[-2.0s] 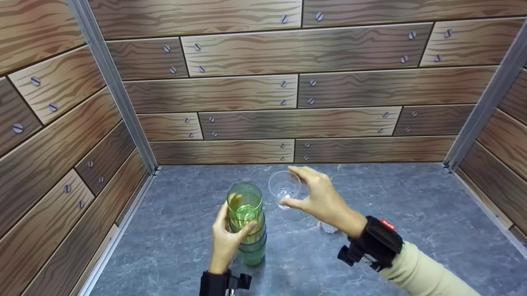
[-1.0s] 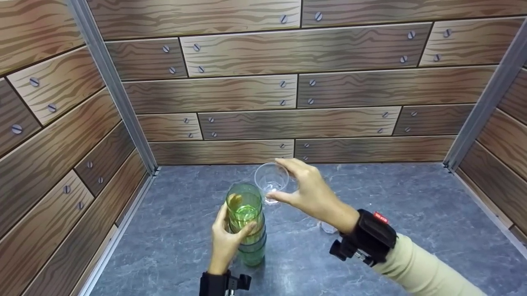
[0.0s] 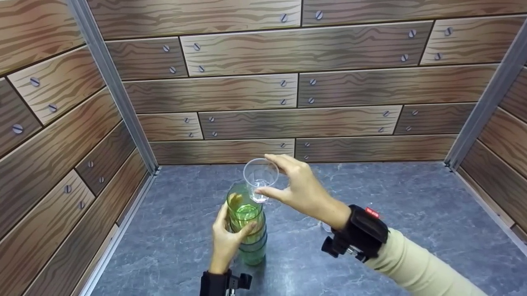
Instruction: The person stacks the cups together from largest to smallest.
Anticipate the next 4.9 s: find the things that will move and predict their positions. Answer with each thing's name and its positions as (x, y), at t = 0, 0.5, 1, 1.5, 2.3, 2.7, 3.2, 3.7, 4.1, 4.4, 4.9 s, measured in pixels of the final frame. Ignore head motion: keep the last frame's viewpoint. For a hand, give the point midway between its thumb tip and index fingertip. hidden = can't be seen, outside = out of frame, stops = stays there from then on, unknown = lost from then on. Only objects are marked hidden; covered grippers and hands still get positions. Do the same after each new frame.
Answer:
clear plastic cup: (261, 178) (253, 182) (249, 186) (247, 194) (245, 200) stops
right hand: (269, 177) (262, 180) (257, 185) (255, 191) (252, 197) (252, 197) (254, 198) (254, 198) (255, 198) (257, 199) (268, 200)

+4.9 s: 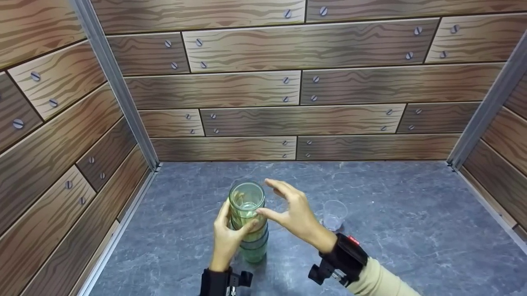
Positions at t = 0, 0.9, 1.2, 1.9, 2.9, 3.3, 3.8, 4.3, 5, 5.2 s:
right hand: (270, 198) (298, 195) (309, 193) (326, 195) (334, 206) (335, 208) (339, 210) stops

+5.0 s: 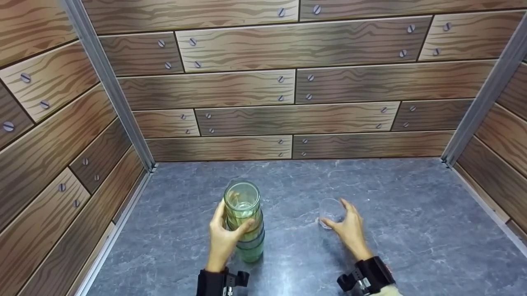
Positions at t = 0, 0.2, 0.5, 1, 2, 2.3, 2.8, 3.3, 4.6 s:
clear plastic cup: (330, 214) (330, 214) (330, 214) (330, 214) (330, 214) (330, 214) (326, 215) (326, 216) (320, 217)
right hand: (337, 211) (338, 211) (337, 211) (338, 211) (337, 210) (337, 209) (332, 212) (332, 212) (325, 213)

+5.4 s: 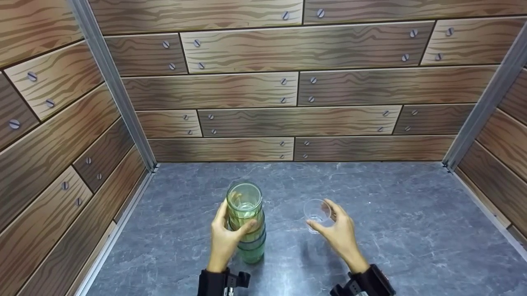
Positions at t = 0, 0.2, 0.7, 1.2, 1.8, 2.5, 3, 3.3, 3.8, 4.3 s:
clear plastic cup: (317, 215) (316, 215) (314, 214) (310, 213) (307, 212) (303, 209) (300, 206) (296, 205) (294, 203) (290, 197)
right hand: (323, 212) (322, 212) (319, 211) (316, 210) (313, 209) (308, 205) (306, 203) (303, 202) (300, 201) (296, 195)

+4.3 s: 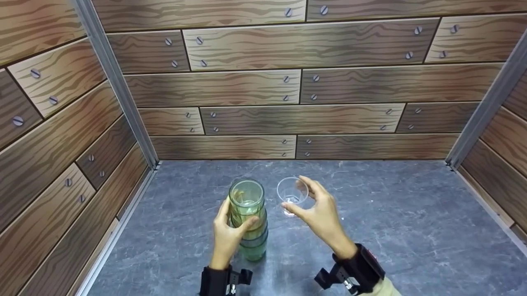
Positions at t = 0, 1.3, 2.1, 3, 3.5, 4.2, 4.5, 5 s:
clear plastic cup: (292, 195) (285, 182) (273, 176) (251, 176) (246, 180) (245, 186) stops
right hand: (299, 193) (291, 181) (279, 174) (257, 174) (252, 178) (251, 183) stops

